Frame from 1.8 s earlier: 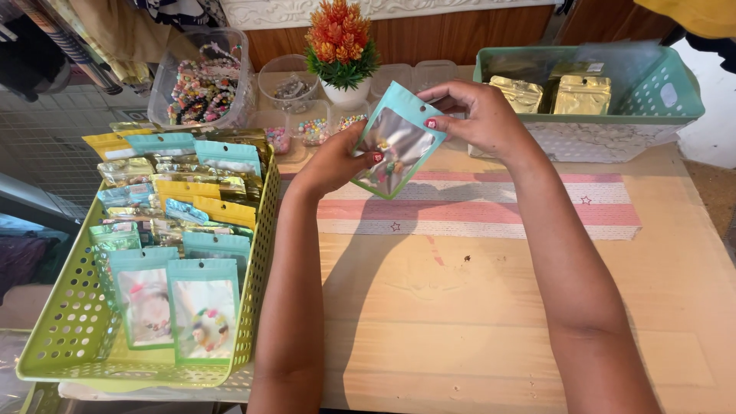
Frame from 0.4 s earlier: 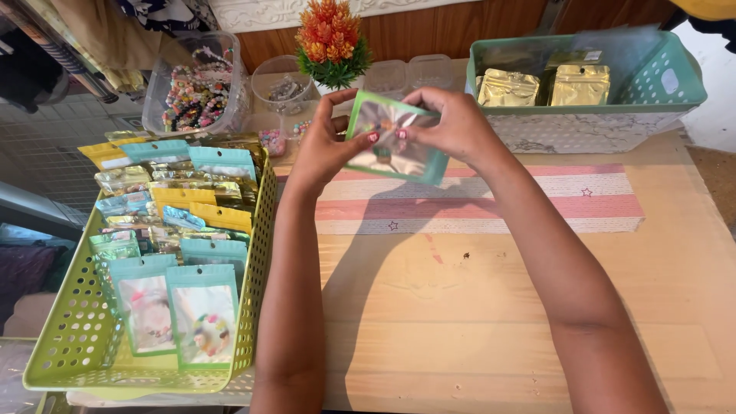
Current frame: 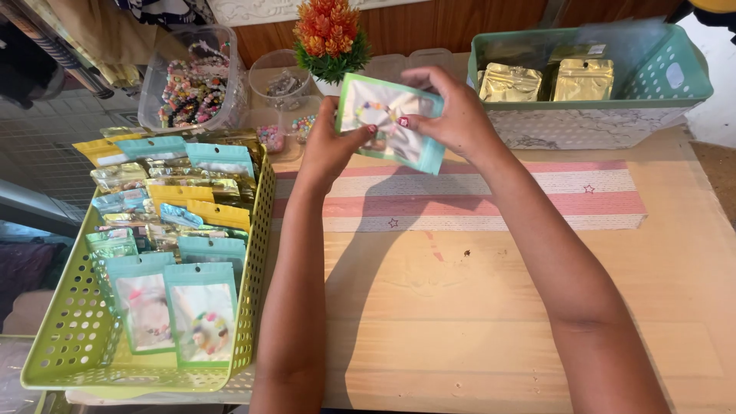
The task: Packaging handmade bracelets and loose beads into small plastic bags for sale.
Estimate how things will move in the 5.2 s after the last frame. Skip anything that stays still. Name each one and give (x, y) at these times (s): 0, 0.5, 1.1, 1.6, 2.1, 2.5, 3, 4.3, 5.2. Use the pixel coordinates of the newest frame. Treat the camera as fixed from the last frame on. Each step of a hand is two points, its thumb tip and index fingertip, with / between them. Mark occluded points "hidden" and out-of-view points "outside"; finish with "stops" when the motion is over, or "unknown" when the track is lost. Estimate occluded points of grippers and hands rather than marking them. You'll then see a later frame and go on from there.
teal pouch with multicolored bracelet: (391, 124) (392, 149) (386, 154) (388, 149) (408, 155) (362, 156) (51, 289) (113, 301) (105, 296)
left hand: (375, 131)/(358, 106) (378, 141)/(354, 88) (382, 121)/(369, 124) (383, 120)/(375, 121) (385, 142)/(379, 133) (356, 124)/(353, 112) (18, 270)/(24, 245) (151, 339)/(110, 320) (321, 93)/(304, 94)
right hand: (401, 122)/(400, 91) (413, 141)/(404, 102) (399, 132)/(405, 123) (400, 124)/(407, 117) (404, 125)/(412, 120) (405, 119)/(397, 110) (385, 171)/(379, 169) (384, 178)/(377, 175) (379, 168)/(372, 161)

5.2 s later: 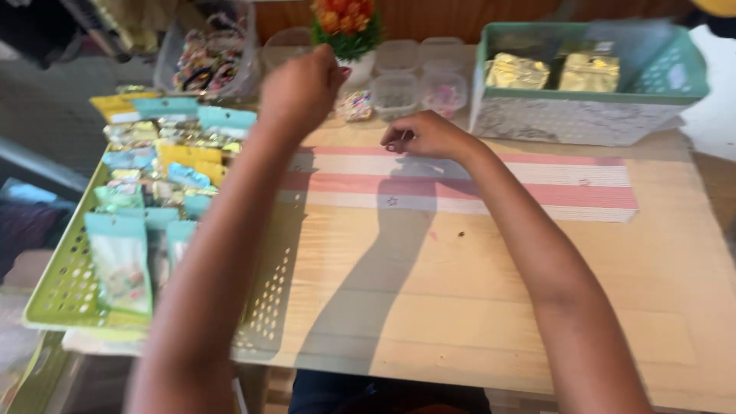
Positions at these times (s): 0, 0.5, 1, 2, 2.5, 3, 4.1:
gold foil pouch: (516, 72) (516, 72) (518, 65) (415, 124) (419, 131) (415, 103) (414, 107)
left hand: (344, 70)/(328, 71) (416, 120)/(418, 129) (426, 124)/(424, 130) (421, 117)/(408, 100) (423, 120)/(415, 99) (445, 128)/(393, 79) (442, 126)/(411, 79)
right hand: (391, 148)/(385, 142) (515, 45)/(523, 33) (526, 78)/(536, 52) (425, 116)/(420, 82) (424, 112)/(425, 93) (422, 98)/(425, 86) (434, 114)/(423, 105)

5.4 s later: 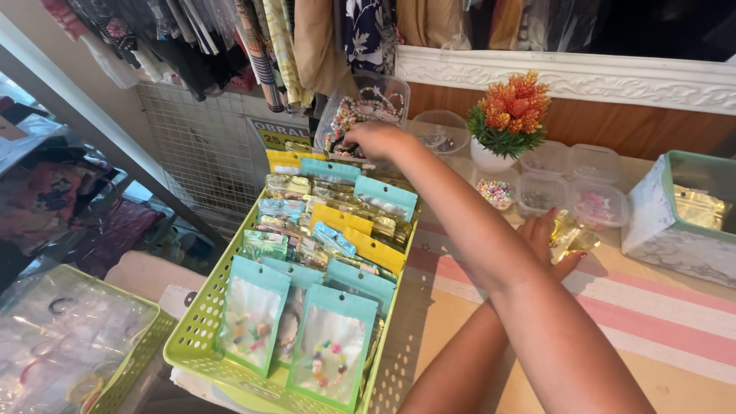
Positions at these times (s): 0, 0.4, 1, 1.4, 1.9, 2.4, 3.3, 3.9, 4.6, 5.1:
gold foil pouch: (570, 237) (569, 238) (549, 257) (555, 229) (566, 233) (571, 246) (572, 241) (560, 246) (553, 258) (545, 244)
black beaded bracelet: hidden hidden (448, 101) (615, 176) (577, 223) (576, 254) (573, 252) (565, 256) (553, 263) (547, 253)
left hand: (581, 257)/(550, 206) (581, 257)/(549, 208) (562, 254)/(544, 222) (575, 243)/(543, 199) (578, 246)/(546, 198) (572, 254)/(544, 206) (567, 267)/(559, 225) (556, 241)/(551, 220) (546, 228)/(547, 222) (528, 216)/(524, 218)
right hand: (364, 149)/(345, 146) (364, 157)/(358, 148) (458, 85)/(463, 80) (636, 158)/(619, 145) (592, 205)/(586, 191) (590, 240)/(585, 231) (596, 250)/(595, 234) (582, 232)/(588, 211) (557, 238)/(570, 222) (556, 229)/(562, 216)

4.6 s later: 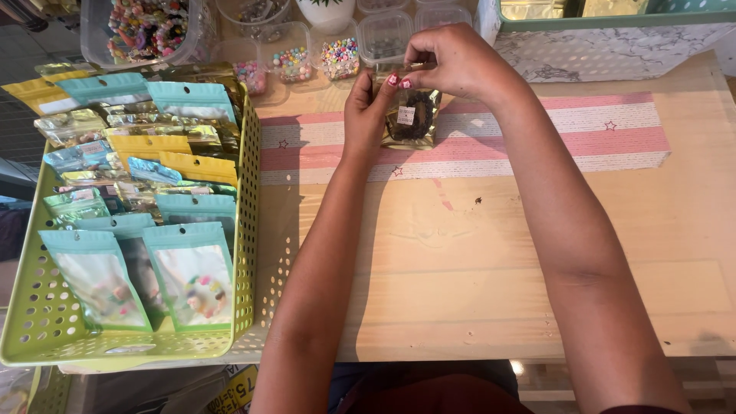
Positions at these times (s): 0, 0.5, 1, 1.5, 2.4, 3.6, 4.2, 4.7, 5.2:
gold foil pouch: (408, 110) (399, 98) (390, 98) (393, 96) (402, 87) (207, 311) (226, 292) (214, 284) (214, 284)
black beaded bracelet: (409, 116) (403, 107) (397, 104) (399, 103) (409, 93) (220, 308) (236, 302) (226, 294) (226, 294)
left hand: (393, 79)/(394, 72) (375, 71)/(374, 75) (378, 73)/(370, 64) (364, 69)/(372, 68) (379, 65)/(374, 62) (181, 298)/(180, 284) (209, 312)/(177, 299) (147, 308)/(172, 270) (177, 291)/(81, 276)
right hand: (404, 86)/(413, 64) (400, 76)/(404, 59) (388, 71)/(396, 61) (394, 66)/(402, 60) (407, 54)/(412, 50) (418, 63)/(409, 78) (419, 73)/(411, 83) stops

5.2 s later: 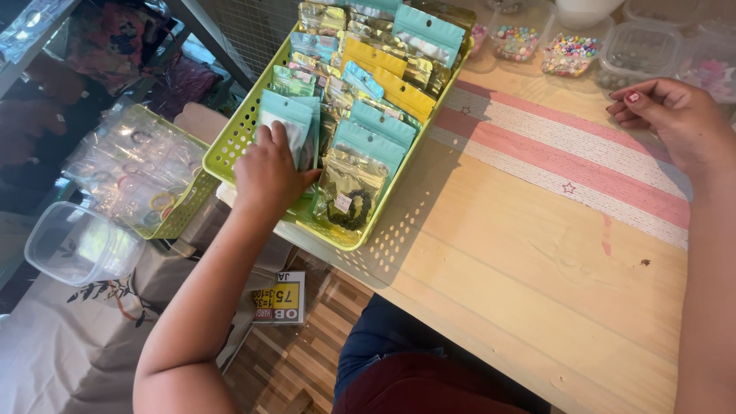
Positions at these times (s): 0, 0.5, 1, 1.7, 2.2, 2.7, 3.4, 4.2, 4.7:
teal pouch with pale pink bracelet: (312, 133) hidden hidden (324, 125) stops
gold foil pouch: hidden hidden hidden outside outside (622, 107) (616, 125) (600, 137) (596, 142)
left hand: (317, 176)/(270, 128) (343, 130)/(313, 71) (650, 119)/(635, 94) (638, 131)/(623, 123) (640, 129)/(628, 120) (594, 80)/(595, 78) (617, 109)/(612, 93) (598, 75)/(655, 92) (608, 84)/(653, 114)
right hand: (632, 94)/(618, 97) (629, 93)/(619, 92) outside outside outside (671, 83)/(675, 70) (651, 89)/(664, 66) (635, 91)/(628, 89) (627, 88)/(620, 105)

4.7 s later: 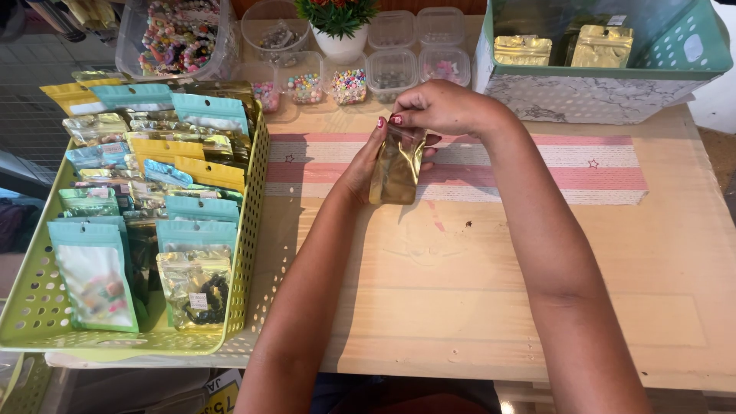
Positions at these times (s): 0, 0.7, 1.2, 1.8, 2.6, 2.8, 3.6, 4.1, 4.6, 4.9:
gold foil pouch: (397, 163) (403, 160) (398, 160) (400, 148) (414, 142) (409, 128) (403, 156) stops
pink and pastel beaded bracelet: hidden hidden hidden hidden hidden (180, 40) (401, 70) (414, 116) (406, 130) (405, 156)
left hand: (382, 117)/(425, 126) (383, 118)/(423, 121) (381, 120)/(414, 119) (377, 117)/(414, 118) (387, 116)/(417, 110) (395, 122)/(425, 118) (364, 116)/(435, 115) stops
right hand: (394, 118)/(398, 130) (404, 135)/(378, 103) (405, 139)/(370, 105) (373, 89)/(356, 72) (203, 52)/(194, 53) (180, 38)/(182, 26) (421, 48)/(406, 39) (425, 98)/(408, 95) (413, 109)/(390, 99) (412, 106)/(403, 99)

